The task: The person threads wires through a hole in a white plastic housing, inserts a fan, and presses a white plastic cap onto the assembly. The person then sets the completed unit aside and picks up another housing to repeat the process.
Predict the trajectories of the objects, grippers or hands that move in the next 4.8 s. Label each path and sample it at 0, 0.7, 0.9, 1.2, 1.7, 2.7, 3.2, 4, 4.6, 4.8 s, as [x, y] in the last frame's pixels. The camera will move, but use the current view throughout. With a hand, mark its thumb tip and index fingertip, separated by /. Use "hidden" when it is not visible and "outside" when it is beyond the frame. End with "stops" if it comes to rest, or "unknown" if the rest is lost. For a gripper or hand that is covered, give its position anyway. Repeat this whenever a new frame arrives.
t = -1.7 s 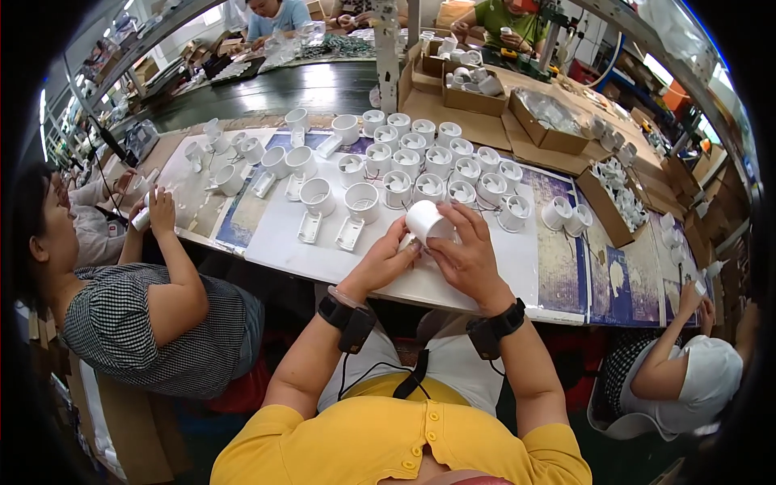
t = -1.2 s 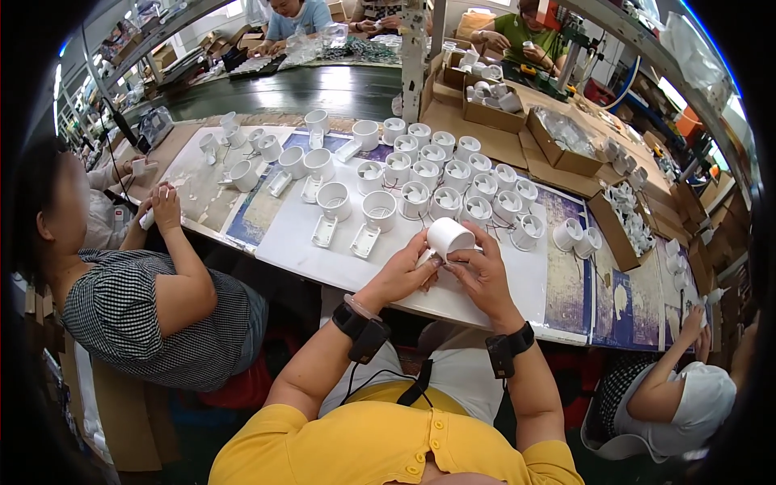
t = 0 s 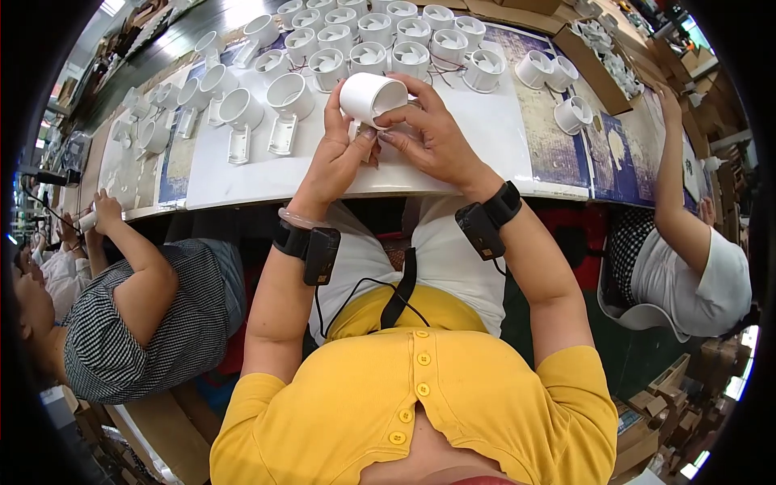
white plastic housing with handle: [370, 99] [349, 97] [349, 96] [369, 99] [393, 118] [399, 118] [396, 121] [398, 135] [396, 138] [375, 122]
white round fan module with wires: hidden [391, 129] [397, 136] [422, 98] [414, 91] [398, 89] [398, 104] [400, 106] [393, 106] [370, 97]
left hand: [369, 129]/[341, 83] [352, 124]/[322, 80] [353, 124]/[321, 81] [372, 124]/[341, 91] [379, 134]/[375, 116] [377, 137]/[382, 133] [368, 157]/[375, 153] [368, 102]/[392, 92] [371, 103]/[388, 88] [369, 105]/[366, 76]
right hand: [389, 139]/[380, 119] [396, 115]/[386, 93] [394, 132]/[385, 101] [408, 118]/[406, 78] [405, 115]/[396, 80] [397, 109]/[377, 83] [406, 123]/[380, 100] [410, 112]/[384, 87] [400, 105]/[376, 91] [407, 106]/[399, 81]

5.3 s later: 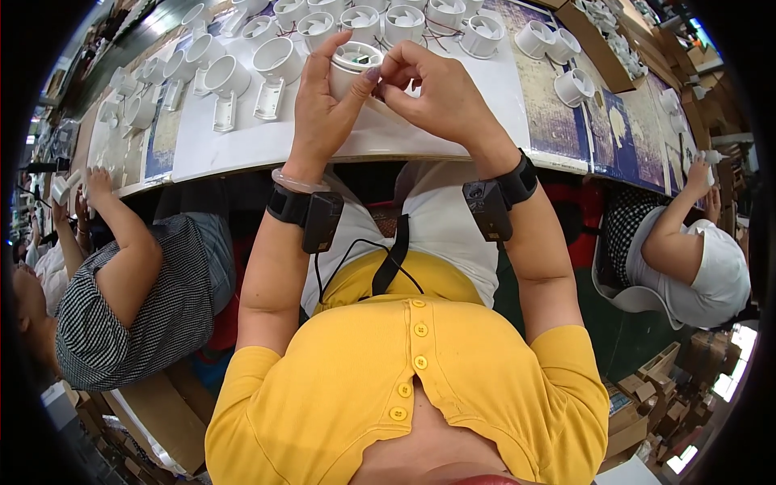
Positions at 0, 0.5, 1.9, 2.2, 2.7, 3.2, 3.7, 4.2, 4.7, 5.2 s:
white plastic housing with handle: [358, 80] [362, 92] [372, 100] [370, 98] [371, 95] [372, 93] [369, 101] [370, 98] [386, 97] [390, 99]
left hand: [375, 75]/[348, 37] [354, 69]/[352, 43] [394, 131]/[369, 65] [391, 121]/[363, 60] [391, 116]/[362, 59] [394, 111]/[357, 56] [397, 120]/[364, 56] [399, 117]/[362, 59] [413, 118]/[353, 44] [420, 123]/[363, 44]
right hand: [386, 88]/[391, 75] [390, 86]/[384, 84] [390, 79]/[388, 82] [391, 67]/[385, 67] [396, 88]/[397, 85] [401, 79]/[398, 80] [376, 80]/[365, 73] [382, 60]/[375, 54] [388, 52]/[365, 52] [381, 60]/[362, 67]

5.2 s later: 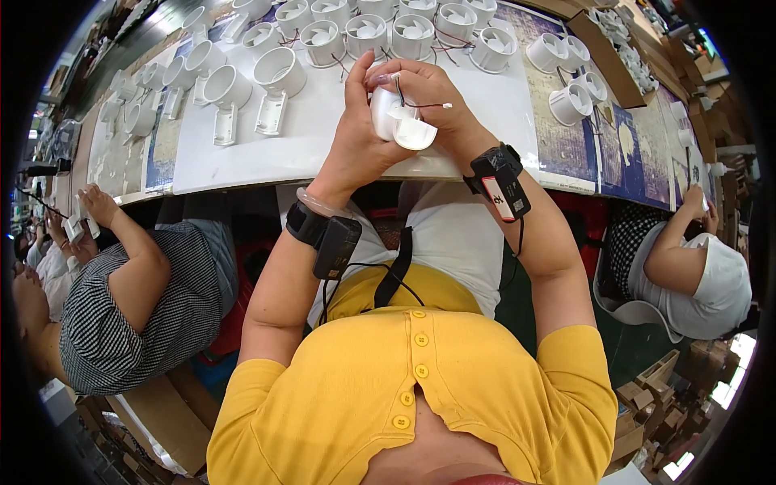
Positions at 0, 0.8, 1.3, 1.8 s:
white plastic housing with handle: [395, 116] [386, 108] [390, 108] [384, 105]
left hand: [426, 142]/[368, 57] [418, 122]/[364, 55] [418, 117]/[381, 71] [418, 120]/[377, 71]
right hand: [386, 76]/[366, 82] [391, 74]/[374, 71] [396, 64]/[381, 59] [397, 90]/[377, 58]

